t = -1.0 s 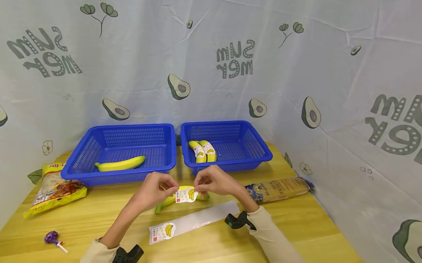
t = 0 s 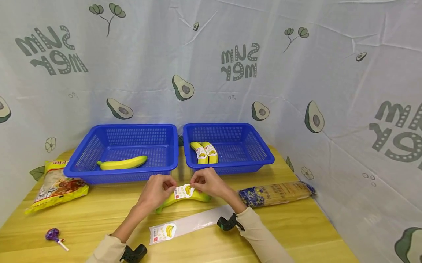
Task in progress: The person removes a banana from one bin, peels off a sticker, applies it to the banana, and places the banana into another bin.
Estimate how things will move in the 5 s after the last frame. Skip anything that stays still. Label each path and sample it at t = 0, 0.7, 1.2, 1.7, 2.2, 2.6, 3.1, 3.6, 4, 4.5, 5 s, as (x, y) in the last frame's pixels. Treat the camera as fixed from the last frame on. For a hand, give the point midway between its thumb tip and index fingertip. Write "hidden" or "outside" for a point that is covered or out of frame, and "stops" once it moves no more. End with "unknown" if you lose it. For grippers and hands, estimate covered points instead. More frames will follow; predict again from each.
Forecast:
yellow banana: (184, 194) (184, 194) (184, 194) (184, 193) (183, 192) (183, 192) (189, 194) (200, 189) (212, 166) (219, 143) (217, 137)
white banana-print sticker: (184, 191) (185, 191) (185, 192) (184, 192) (183, 192) (184, 191) (191, 195) (204, 192) (216, 168) (221, 146) (219, 137)
left hand: (182, 190) (183, 191) (187, 194) (186, 196) (186, 197) (185, 198) (192, 195) (193, 189) (198, 179) (201, 173) (201, 168)
right hand: (198, 187) (199, 186) (196, 189) (197, 195) (196, 197) (192, 194) (189, 191) (201, 187) (215, 164) (222, 136) (222, 129)

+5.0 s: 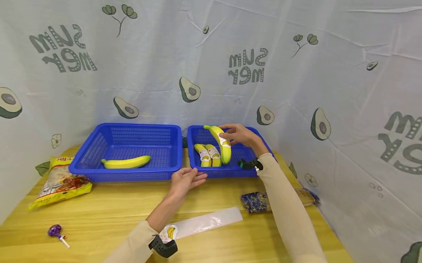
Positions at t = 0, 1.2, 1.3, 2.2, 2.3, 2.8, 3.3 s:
yellow banana: (222, 140) (224, 151) stops
white banana-print sticker: (224, 140) (225, 151) stops
left hand: (205, 171) (205, 171) (205, 171) (205, 171) (205, 171) (205, 174) (192, 177)
right hand: (226, 132) (230, 147) (229, 147) (232, 146) (233, 145) (231, 140) (219, 142)

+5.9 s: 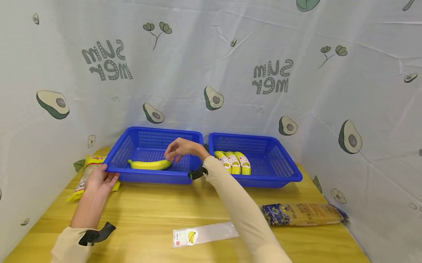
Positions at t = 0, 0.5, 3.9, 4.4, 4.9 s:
yellow banana: (150, 165) (148, 163) (174, 159) (189, 165) (201, 177)
right hand: (172, 158) (157, 164) (196, 156) (213, 162) (225, 176)

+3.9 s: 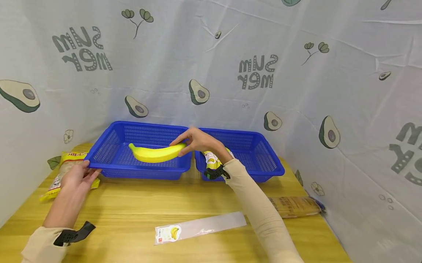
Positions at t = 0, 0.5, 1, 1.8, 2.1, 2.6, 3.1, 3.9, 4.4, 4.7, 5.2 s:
yellow banana: (158, 155) (173, 161) (186, 174) (189, 192) (192, 196) (193, 199) stops
white banana-print sticker: (169, 234) (169, 234) (169, 234) (169, 234) (169, 234) (169, 234) (169, 234) (169, 234) (169, 233) (170, 235) (174, 242)
white sticker backing strip: (201, 226) (201, 226) (201, 226) (201, 226) (201, 226) (201, 226) (201, 226) (201, 226) (201, 226) (202, 227) (208, 237)
left hand: (91, 158) (91, 159) (95, 160) (160, 182) (172, 184) (175, 191) (175, 193) (176, 202) (180, 230) (182, 237) (190, 237)
right hand: (181, 152) (197, 158) (210, 171) (214, 189) (216, 194) (216, 198) (214, 200) (214, 198) (216, 197) (216, 196) (212, 197)

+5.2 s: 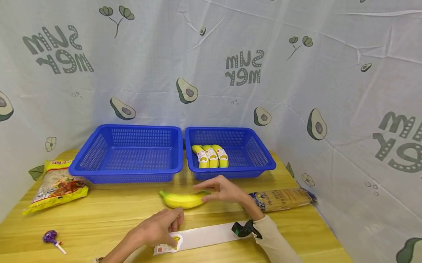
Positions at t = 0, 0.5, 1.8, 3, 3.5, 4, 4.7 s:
white banana-print sticker: (169, 245) (175, 224) (181, 197) (184, 198) (185, 198) (189, 202) (193, 205)
white sticker backing strip: (203, 237) (203, 221) (203, 191) (203, 192) (203, 195) (204, 196) (208, 205)
left hand: (185, 238) (193, 222) (180, 193) (186, 195) (184, 196) (186, 203) (183, 215)
right hand: (205, 196) (196, 212) (192, 194) (191, 197) (193, 199) stops

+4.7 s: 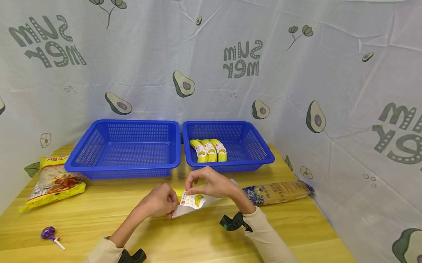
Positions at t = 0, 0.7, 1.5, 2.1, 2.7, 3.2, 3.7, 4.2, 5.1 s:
white banana-print sticker: (192, 200) (192, 200) (194, 198) (192, 199) (187, 192) (187, 193) (186, 194) stops
white sticker backing strip: (207, 200) (201, 216) (199, 220) (199, 224) stops
left hand: (182, 210) (174, 215) (189, 230) (190, 202) (186, 195) (185, 198) (184, 199) (184, 200) (192, 197)

